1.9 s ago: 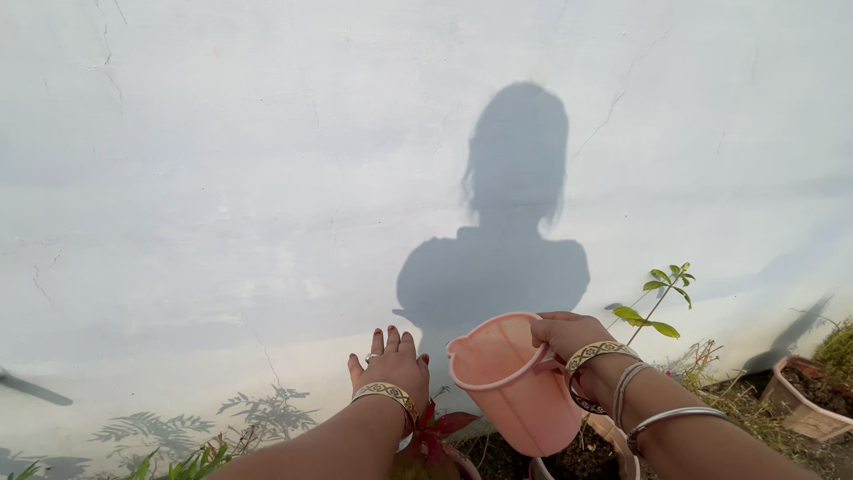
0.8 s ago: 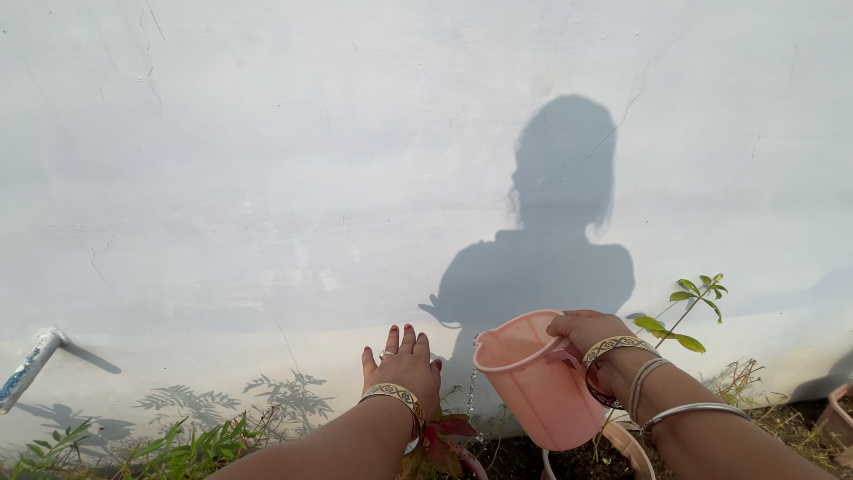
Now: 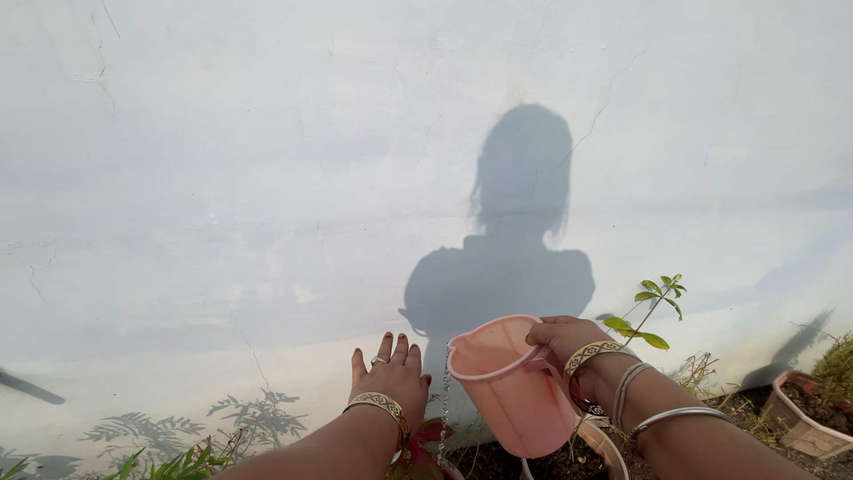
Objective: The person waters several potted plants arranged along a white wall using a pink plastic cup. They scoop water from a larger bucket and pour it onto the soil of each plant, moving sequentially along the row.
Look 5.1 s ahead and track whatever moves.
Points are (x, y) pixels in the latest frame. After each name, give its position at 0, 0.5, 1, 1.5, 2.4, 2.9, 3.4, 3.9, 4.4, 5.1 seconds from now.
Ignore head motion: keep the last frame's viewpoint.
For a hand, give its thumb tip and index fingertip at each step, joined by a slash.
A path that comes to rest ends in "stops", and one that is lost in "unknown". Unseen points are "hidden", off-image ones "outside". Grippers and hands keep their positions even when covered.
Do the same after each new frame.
pink plastic cup: (514, 385) (572, 383) (583, 383) (562, 367) (533, 369) (529, 367) (527, 369) (525, 371) (528, 370) (537, 375)
left hand: (422, 377)/(412, 348) (481, 367)/(465, 337) (491, 367)/(473, 333) (464, 339)/(447, 313) (437, 348)/(423, 321) (433, 352)/(420, 325) (434, 350)/(421, 324) (433, 354)/(419, 328) (432, 355)/(419, 330) (439, 358)/(428, 330)
right hand: (532, 333)/(531, 330) (610, 330)/(613, 341) (603, 324)/(598, 330) (574, 307)/(576, 311) (546, 310)/(550, 311) (541, 311)/(543, 311) (538, 313)/(542, 312) (534, 314)/(539, 313) (535, 313)/(539, 314) (541, 319)/(543, 321)

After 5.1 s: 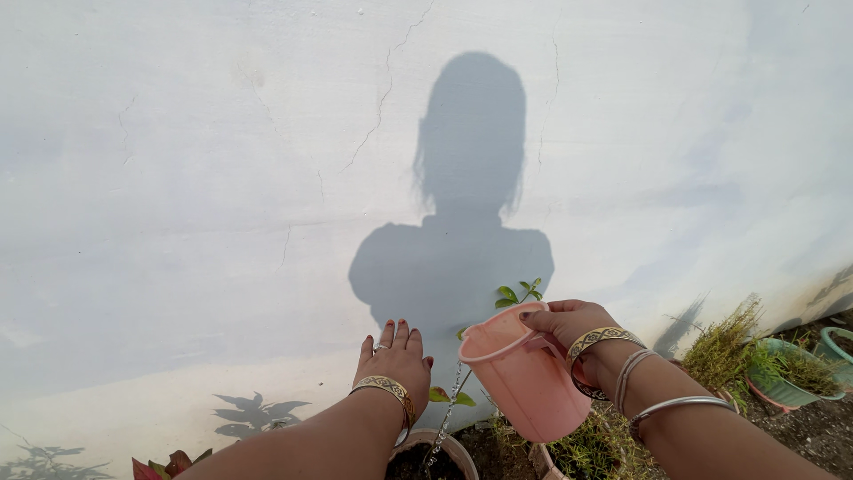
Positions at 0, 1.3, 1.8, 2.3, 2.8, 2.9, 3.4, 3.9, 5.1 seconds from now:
pink plastic cup: (525, 372) (529, 384) (539, 377) (645, 378) (662, 394) (660, 392) (644, 398) (624, 389) (485, 359)
left hand: (424, 360)/(411, 330) (439, 356)/(426, 329) (450, 355)/(436, 328) (519, 349)/(504, 319) (546, 350)/(531, 320) (539, 347)/(524, 318) (527, 344)/(514, 315) (526, 346)/(510, 317) (397, 357)/(382, 329)
right hand: (528, 315)/(530, 316) (534, 328)/(539, 328) (573, 330)/(575, 331) (698, 331)/(701, 337) (682, 335)/(682, 333) (669, 332)/(674, 333) (654, 333)/(661, 339) (644, 328)/(648, 334) (484, 310)/(487, 308)

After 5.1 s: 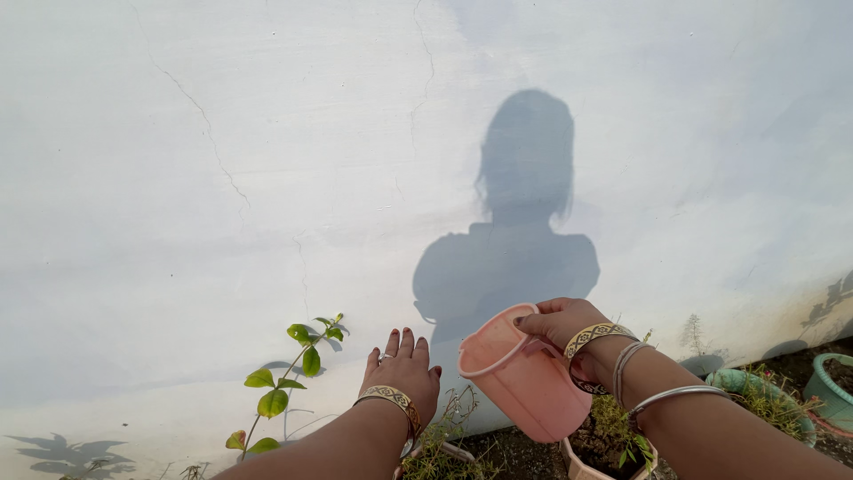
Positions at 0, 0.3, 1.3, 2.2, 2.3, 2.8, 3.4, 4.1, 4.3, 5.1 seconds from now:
pink plastic cup: (524, 372) (516, 376) (513, 363) (527, 383) (523, 384) (515, 382) (514, 380) (587, 369) (641, 369) (564, 399)
right hand: (522, 321)/(525, 318) (513, 321)/(518, 320) (510, 308)/(518, 309) (521, 332)/(527, 327) (517, 334)/(523, 328) (510, 331)/(513, 326) (523, 324)/(528, 326) (621, 348)/(639, 333) (690, 342)/(708, 336) (585, 343)/(597, 331)

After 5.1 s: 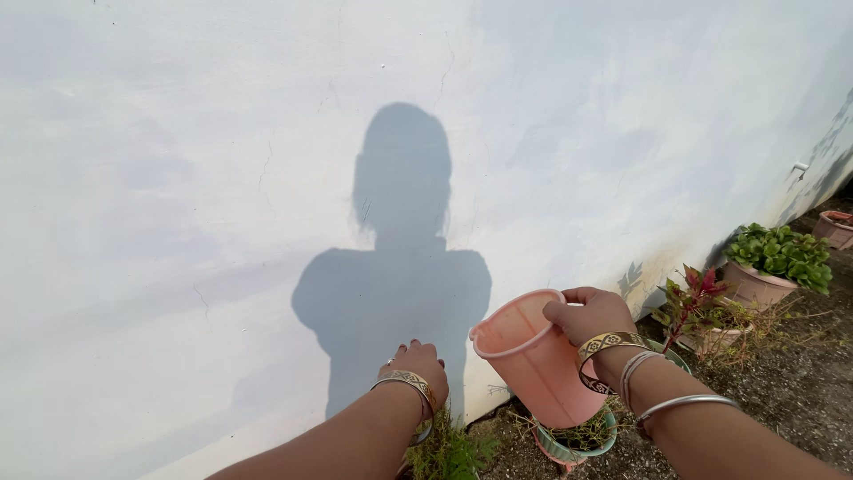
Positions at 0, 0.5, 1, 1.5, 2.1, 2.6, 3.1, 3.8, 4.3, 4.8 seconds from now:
pink plastic cup: (540, 359) (450, 394) (450, 377) (458, 350) (461, 344) (455, 345) (454, 337) (456, 350) stops
left hand: (434, 369)/(426, 362) (330, 401)/(330, 357) (330, 382)/(318, 350) (350, 374)/(338, 341) (354, 372)/(338, 341) unknown
right hand: (552, 311)/(556, 303) (461, 336)/(468, 330) (456, 326)/(458, 319) (459, 304)/(460, 295) (460, 295)/(465, 291) (450, 295)/(458, 291) (448, 288)/(458, 284) (457, 304)/(461, 297) (454, 315)/(456, 306) (453, 307)/(457, 298)

